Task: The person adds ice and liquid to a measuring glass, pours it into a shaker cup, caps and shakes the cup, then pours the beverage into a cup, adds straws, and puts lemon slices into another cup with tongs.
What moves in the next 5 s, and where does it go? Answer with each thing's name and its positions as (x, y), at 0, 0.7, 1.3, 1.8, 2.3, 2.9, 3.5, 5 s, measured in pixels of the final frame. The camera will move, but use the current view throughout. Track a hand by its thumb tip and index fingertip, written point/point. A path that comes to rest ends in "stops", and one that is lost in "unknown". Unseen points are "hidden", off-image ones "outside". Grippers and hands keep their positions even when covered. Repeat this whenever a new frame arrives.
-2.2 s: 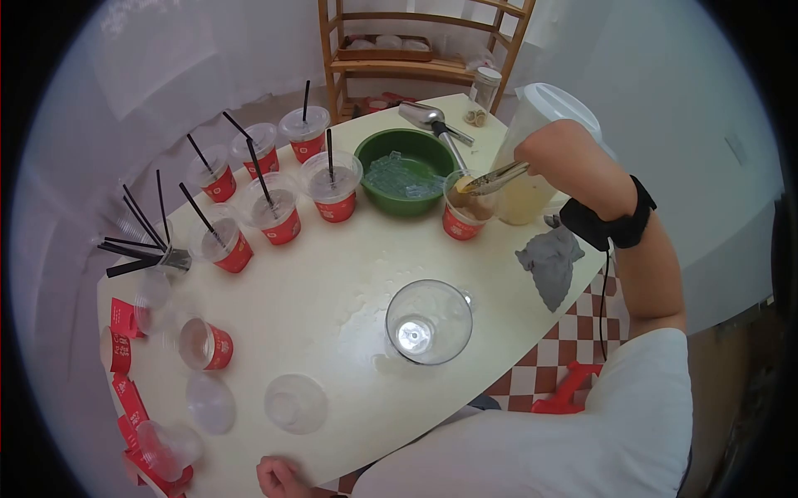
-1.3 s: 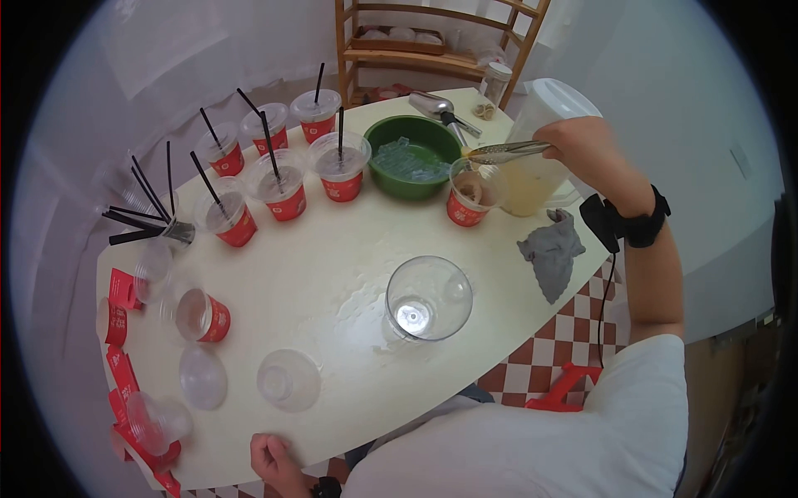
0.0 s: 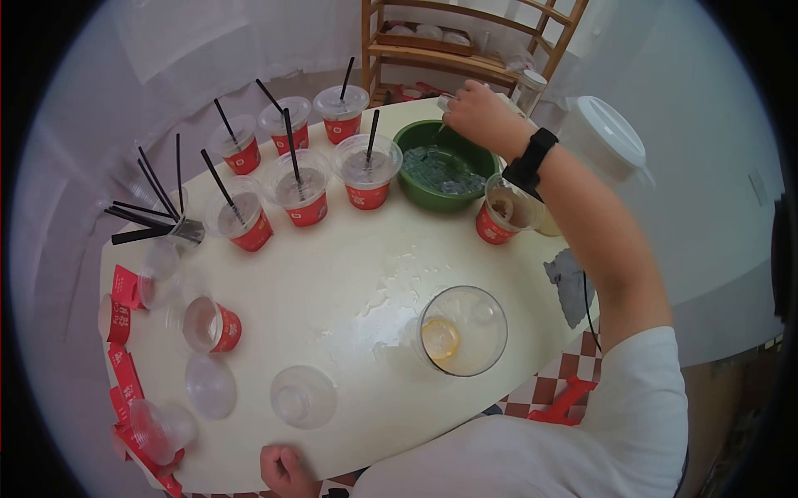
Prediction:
metal tongs: (443, 127) (460, 137) (518, 287) (524, 171) (435, 135) (451, 134) (525, 226) (510, 279)
ice cube: hidden (450, 149) (459, 303) (445, 339) hidden hidden hidden hidden
ice cube: hidden hidden hidden hidden hidden (431, 151) (457, 269) (437, 333)
right hand: (466, 121)/(466, 122) (480, 127)/(481, 129) (589, 262)/(574, 236) (577, 181)/(558, 145) (459, 117)/(459, 119) (484, 121)/(482, 122) (593, 216)/(578, 181) (559, 299)/(567, 268)

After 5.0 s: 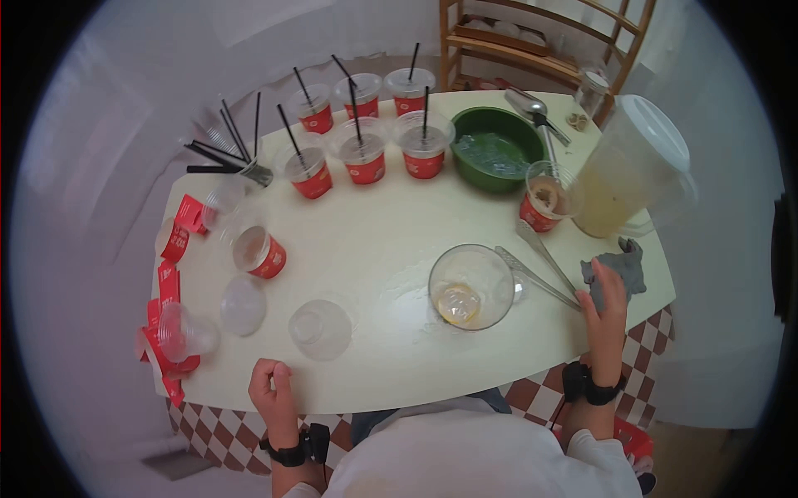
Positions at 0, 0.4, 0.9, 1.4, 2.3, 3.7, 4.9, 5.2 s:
clear shaker cup: (470, 289) (470, 289) (470, 289) (470, 289) (470, 289) (470, 289) (475, 286) (501, 278)
pitcher with white lid: (627, 168) (629, 172) (639, 214) (589, 271) (646, 239) (626, 197) stops
clear shaker strainer top: (320, 330) (320, 330) (320, 330) (320, 330) (320, 330) (477, 280) (498, 262) (586, 284)
small clear shaker cap: (514, 289) (514, 289) (514, 289) (514, 289) (514, 289) (514, 289) (524, 232) (654, 271)
lemon slice: (459, 306) (459, 306) (459, 306) (459, 306) (459, 306) hidden hidden (472, 273)
left hand: (279, 366)/(283, 374) (291, 371)/(295, 379) (299, 372)/(298, 380) unknown
right hand: (584, 294)/(596, 263) (674, 202)/(664, 204) (730, 218)/(702, 234) (718, 267)/(693, 262) (742, 235)/(710, 203) (586, 276)/(607, 241) (511, 258)/(537, 217) (591, 289)/(660, 224)

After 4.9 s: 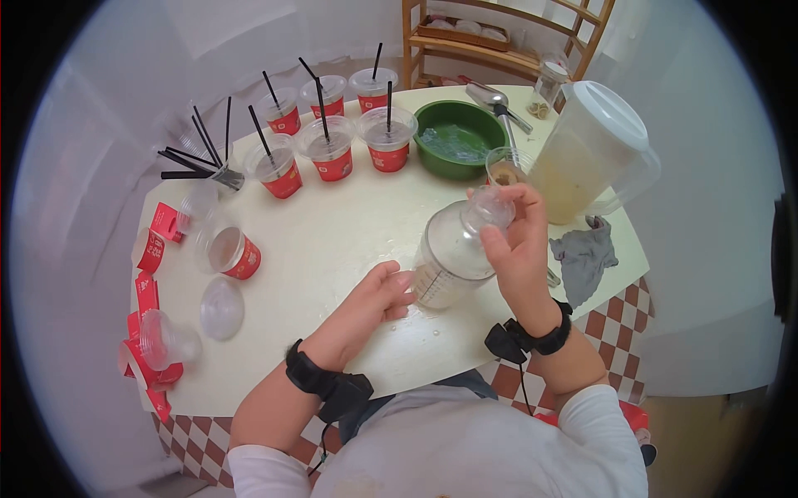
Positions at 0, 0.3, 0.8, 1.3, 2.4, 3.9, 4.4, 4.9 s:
clear shaker cup: (446, 265) (470, 245) (422, 260) (437, 277) (412, 273) (435, 281) (431, 279) (415, 274)
clear shaker strainer top: (466, 237) (550, 235) (436, 217) (501, 258) (428, 232) (428, 257) (428, 256) (291, 293)
small clear shaker cap: (489, 209) (616, 223) (455, 182) (569, 231) (455, 192) (476, 282) (479, 283) (483, 283)
lemon slice: hidden (442, 247) (426, 267) (411, 285) hidden hidden hidden (415, 287)
left hand: (405, 275)/(401, 265) (417, 260)/(413, 240) (388, 290)/(389, 272) (397, 330)/(387, 284) (405, 323)/(382, 285) (444, 271)/(417, 212) (443, 266)/(421, 219) (298, 306)/(269, 264)
right hand: (478, 230)/(499, 190) (553, 235)/(611, 170) (456, 217)/(486, 159) (511, 247)/(544, 180) (443, 219)/(459, 176) (464, 307)/(469, 259) (404, 320)/(434, 231) (407, 324)/(438, 247)

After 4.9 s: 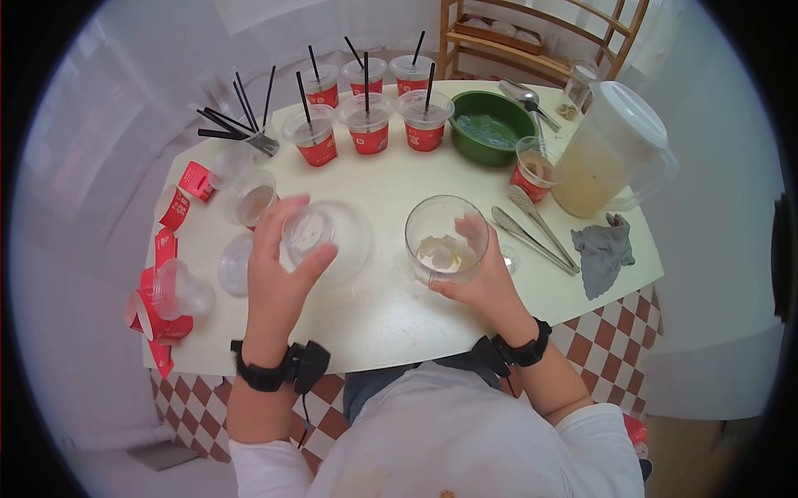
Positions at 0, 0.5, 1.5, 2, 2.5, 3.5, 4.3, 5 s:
clear shaker cup: (444, 243) (418, 259) (255, 181) (235, 174) (229, 180) (462, 262) (474, 255) (474, 255)
clear shaker strainer top: (324, 240) (290, 310) stops
plastic cup with red sleeve: (254, 203) (254, 203) (254, 203) (254, 203) (254, 203) (254, 203) (272, 215) (319, 172)
clear plastic cup lid: (234, 264) (234, 264) (232, 265) (233, 264) (234, 265) (256, 197) (261, 195) (314, 160)
lemon slice: (441, 258) hidden hidden hidden (246, 224) hidden hidden hidden
left hand: (331, 250)/(307, 207) (340, 344)/(299, 293) (243, 286)/(237, 275) (243, 284)/(241, 283) (241, 278)/(239, 278) (219, 204)/(214, 201) (269, 212)/(270, 203) (217, 127)/(208, 138)
right hand: (432, 289)/(468, 218) (419, 312)/(436, 232) (277, 173)/(219, 170) (241, 174)/(206, 194) (242, 178)/(207, 196) (447, 310)/(497, 221) (480, 337)/(553, 275) (495, 324)/(535, 290)

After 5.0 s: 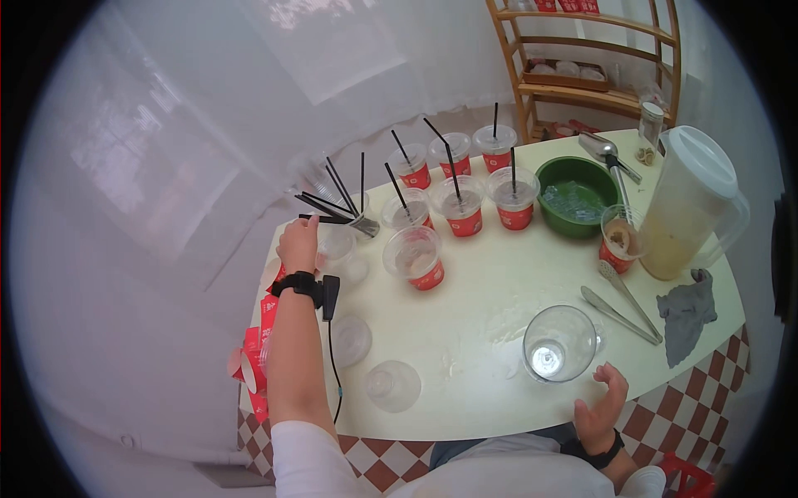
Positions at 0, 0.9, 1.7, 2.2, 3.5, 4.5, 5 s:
metal tongs: (626, 308) (626, 308) (626, 308) (626, 308) (626, 308) (612, 297) (634, 228)
black straw: (327, 219) (340, 222) (442, 360) (442, 360) (365, 224) (391, 230) (391, 230)
left hand: (317, 215)/(310, 223) (291, 191)/(299, 193) (307, 199)/(306, 201) (358, 229)/(355, 225) (364, 221)/(365, 222) (340, 418)/(340, 406) (353, 415)/(357, 408)
right hand: (573, 403)/(612, 372) (579, 398)/(604, 375) (570, 396)/(593, 376) (571, 397)/(592, 376) (577, 395)/(590, 376) (624, 324)/(633, 297) (664, 230)/(662, 224)

